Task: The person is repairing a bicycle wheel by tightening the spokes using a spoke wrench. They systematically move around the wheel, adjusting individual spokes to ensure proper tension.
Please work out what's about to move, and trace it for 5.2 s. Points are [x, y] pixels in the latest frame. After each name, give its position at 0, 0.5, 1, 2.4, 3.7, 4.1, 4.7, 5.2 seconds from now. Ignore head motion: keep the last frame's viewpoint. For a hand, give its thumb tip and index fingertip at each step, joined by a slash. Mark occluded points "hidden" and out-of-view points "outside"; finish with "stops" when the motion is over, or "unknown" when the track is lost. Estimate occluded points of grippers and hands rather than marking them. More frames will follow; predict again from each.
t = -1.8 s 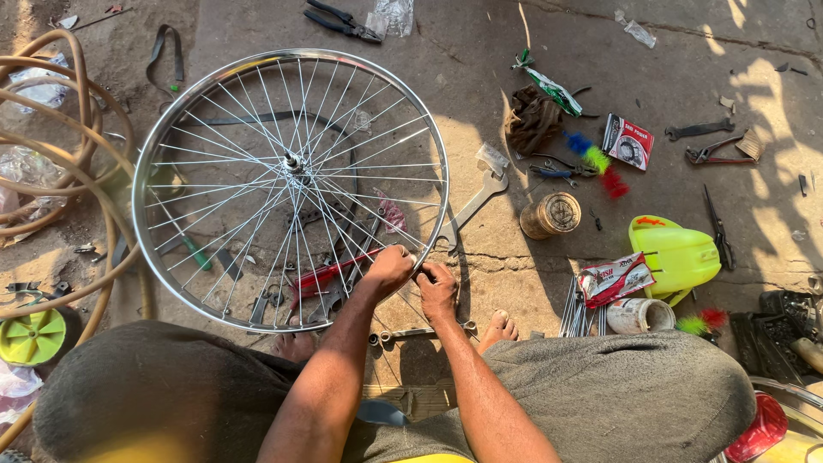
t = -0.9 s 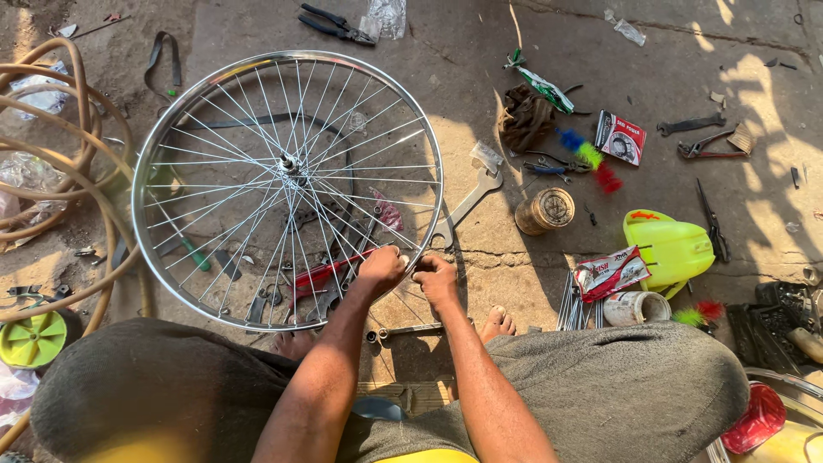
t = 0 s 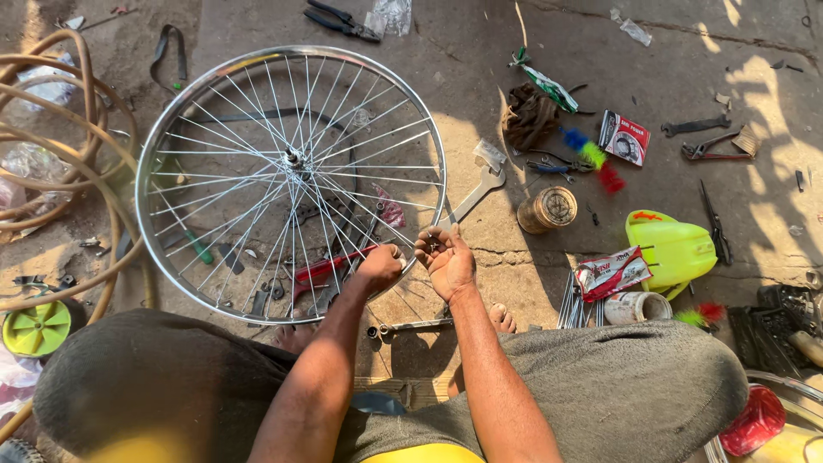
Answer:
left hand: [399, 262]/[397, 267] [399, 267]/[387, 277] [338, 180]/[334, 204] [325, 207]/[323, 211] [399, 243]/[398, 248] [405, 250]/[400, 254] [399, 253]/[390, 253] [399, 253]/[389, 254]
right hand: [456, 225]/[432, 231] [434, 243]/[437, 240] [421, 252]/[425, 256] [405, 258]/[410, 262] [411, 262]/[415, 256] [406, 268]/[410, 261] [402, 270]/[407, 264] [400, 269]/[405, 267]

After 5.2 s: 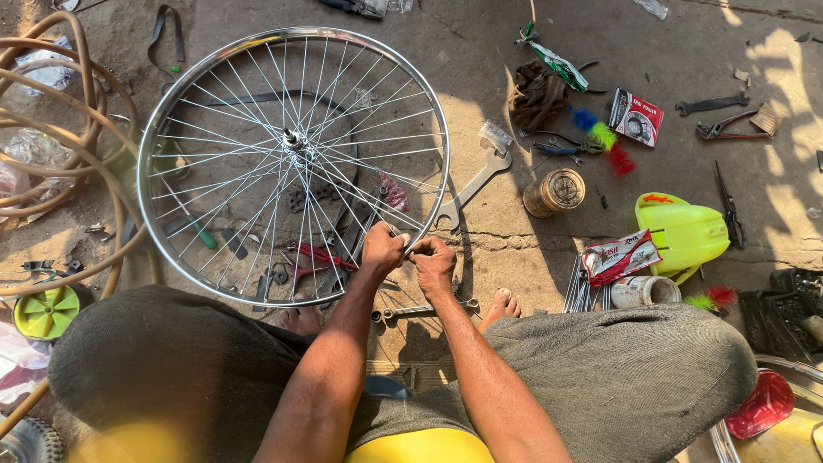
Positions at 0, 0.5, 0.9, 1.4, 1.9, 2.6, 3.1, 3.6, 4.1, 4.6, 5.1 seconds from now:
left hand: [407, 237]/[397, 238] [403, 232]/[398, 237] [412, 240]/[403, 236] [416, 236]/[408, 243] [418, 232]/[411, 248] [412, 245]/[413, 250] [412, 240]/[411, 250] [413, 239]/[406, 252] [412, 246]/[410, 257] [406, 252]/[400, 263] [407, 248]/[402, 262]
right hand: [408, 253]/[413, 252] [410, 254]/[416, 250] [415, 254]/[416, 247] [420, 255]/[421, 248] [421, 253]/[422, 248] [419, 257]/[420, 251] [417, 257]/[418, 252] [413, 259]/[415, 254] [456, 237]/[453, 232] [457, 230]/[456, 226] [453, 228]/[453, 221]

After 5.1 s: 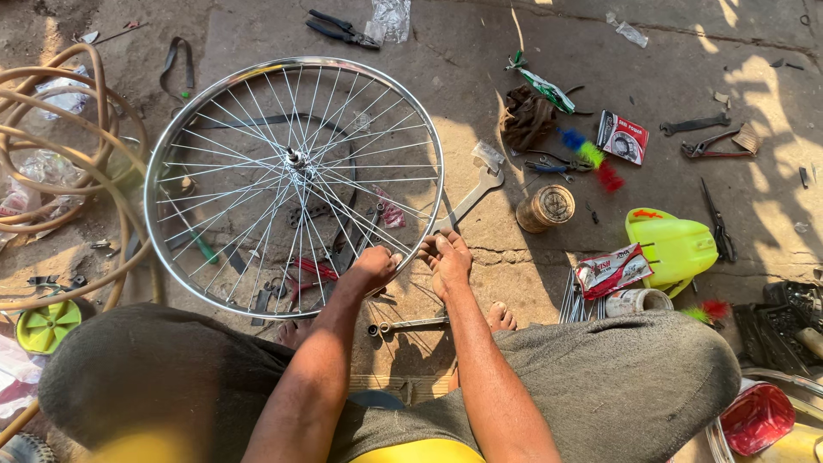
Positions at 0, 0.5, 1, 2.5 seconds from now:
left hand: [398, 260]/[393, 274] [394, 268]/[387, 276] [387, 242]/[365, 243] [403, 246]/[397, 254]
right hand: [442, 240]/[443, 233] [430, 240]/[432, 239] [420, 244]/[422, 244] [413, 264]/[416, 259]

